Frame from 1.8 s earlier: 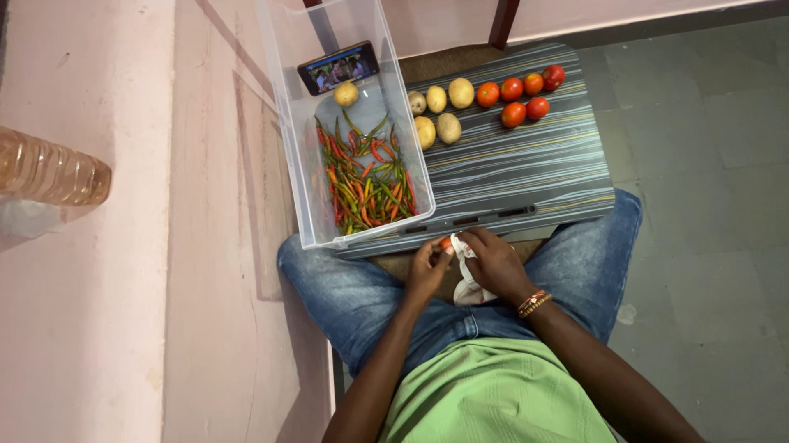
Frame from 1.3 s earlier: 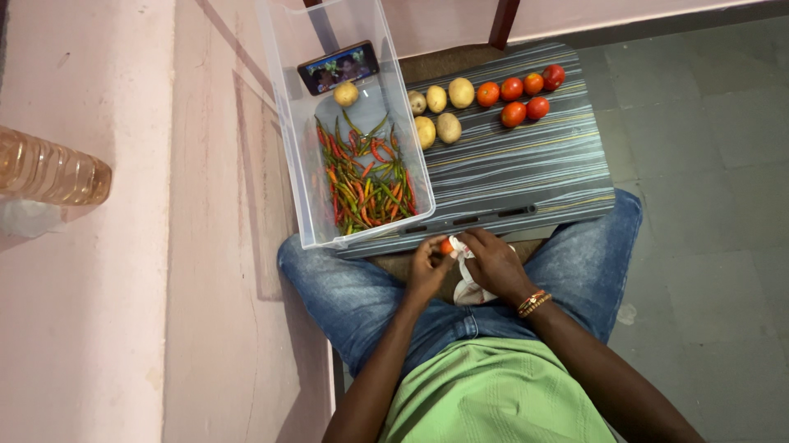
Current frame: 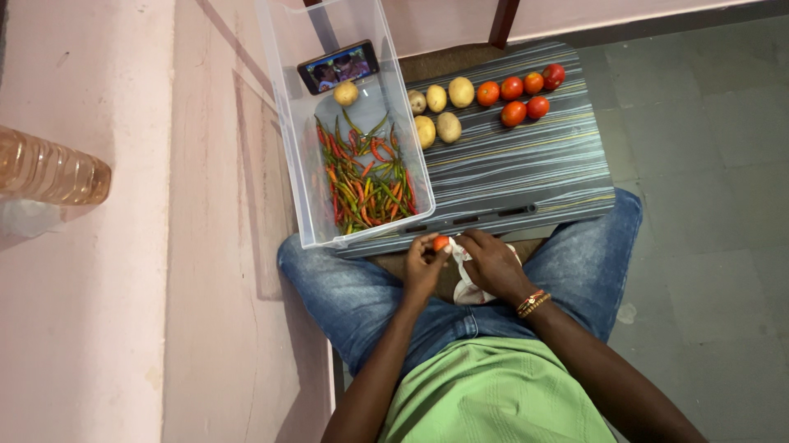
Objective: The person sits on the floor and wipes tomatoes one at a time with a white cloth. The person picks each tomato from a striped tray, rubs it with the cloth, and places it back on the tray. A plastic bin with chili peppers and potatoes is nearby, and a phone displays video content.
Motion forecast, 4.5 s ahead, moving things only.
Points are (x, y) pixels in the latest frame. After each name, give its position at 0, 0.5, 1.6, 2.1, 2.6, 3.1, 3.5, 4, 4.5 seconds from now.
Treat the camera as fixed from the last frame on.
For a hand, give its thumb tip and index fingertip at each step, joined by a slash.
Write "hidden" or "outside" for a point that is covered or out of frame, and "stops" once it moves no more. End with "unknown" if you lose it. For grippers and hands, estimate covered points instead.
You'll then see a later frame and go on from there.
right hand: (466, 262)/(457, 237) (468, 261)/(459, 236) (466, 260)/(458, 236) (471, 247)/(463, 223) (465, 257)/(447, 243) (468, 254)/(457, 231) (471, 249)/(460, 226) (462, 268)/(444, 245) (465, 255)/(448, 234)

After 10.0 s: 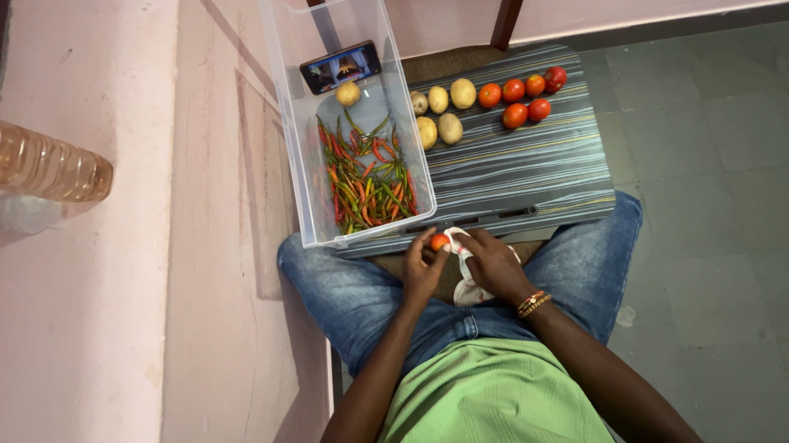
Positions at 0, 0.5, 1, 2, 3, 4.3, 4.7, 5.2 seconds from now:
small red tomato: (440, 242) (440, 243) (450, 247) (575, 109) (561, 90) stops
small red tomato: (539, 110) (539, 110) (539, 110) (539, 110) (539, 110) (539, 109) (530, 124) (458, 237)
white cloth with red stripes: (467, 271) (467, 271) (484, 251) stops
left hand: (448, 249)/(435, 229) (449, 248)/(437, 234) (456, 253)/(445, 236) (448, 245)/(447, 235) (450, 242)/(449, 233) (451, 244)/(450, 235) (451, 243)/(450, 234) (451, 245)/(458, 244)
right hand: (469, 260)/(454, 233) (468, 260)/(454, 233) (454, 261)/(455, 231) (565, 118)/(580, 100) (559, 103)/(569, 80) (534, 122)/(545, 100) (519, 134)/(539, 113) (456, 252)/(458, 223)

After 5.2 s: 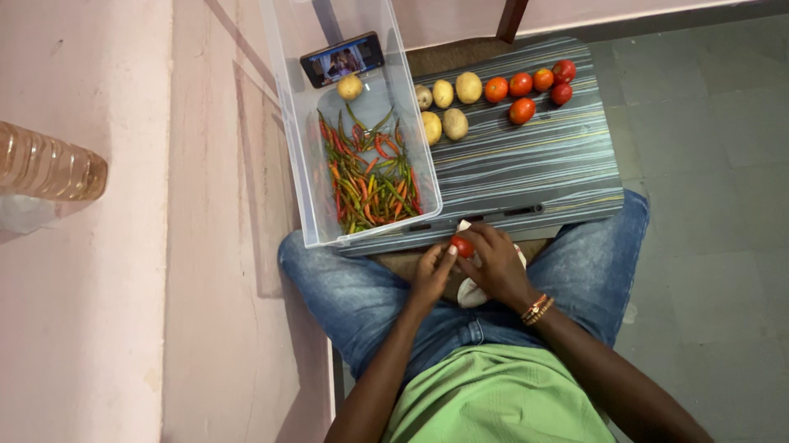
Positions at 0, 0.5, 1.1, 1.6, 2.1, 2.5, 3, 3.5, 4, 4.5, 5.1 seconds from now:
small red tomato: (461, 245) (449, 244) (445, 240) (458, 247) (451, 245) (445, 241) (444, 245) (445, 248) (447, 247) (456, 251) (450, 249)
left hand: (454, 250)/(460, 249) (447, 249)/(448, 234) (455, 251)/(441, 229) (468, 263)/(444, 225) (466, 257)/(434, 221) (459, 251)/(425, 222) (460, 253)/(426, 224) (462, 258)/(429, 227) (460, 257)/(426, 227) (470, 265)/(437, 228) (465, 259)/(430, 226)
right hand: (458, 260)/(461, 231) (471, 258)/(475, 230) (484, 243)/(487, 224) (476, 248)/(468, 229) (477, 254)/(466, 238) (476, 255)/(466, 238) (475, 257)/(464, 240) (475, 259)/(463, 241) (473, 266)/(464, 254) (472, 258)/(463, 247) (482, 242)/(483, 223)

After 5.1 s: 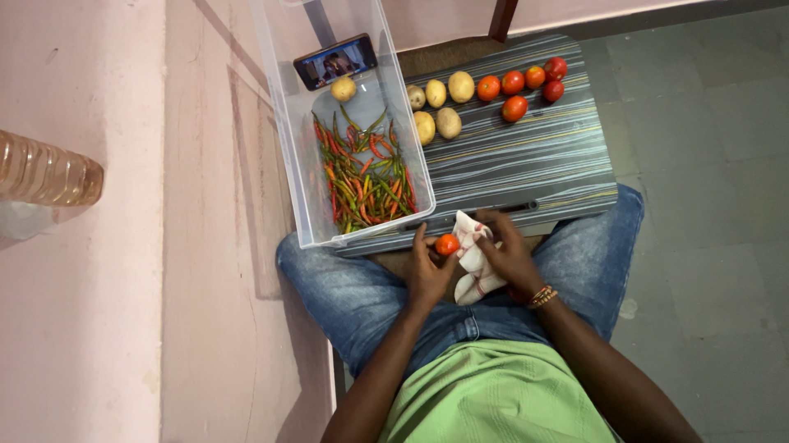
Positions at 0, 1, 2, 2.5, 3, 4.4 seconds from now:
right hand: (477, 236)/(478, 218) (590, 393)/(573, 354) (465, 234)/(482, 195) (468, 252)/(469, 229) (466, 260)/(455, 234) (467, 258)/(460, 234)

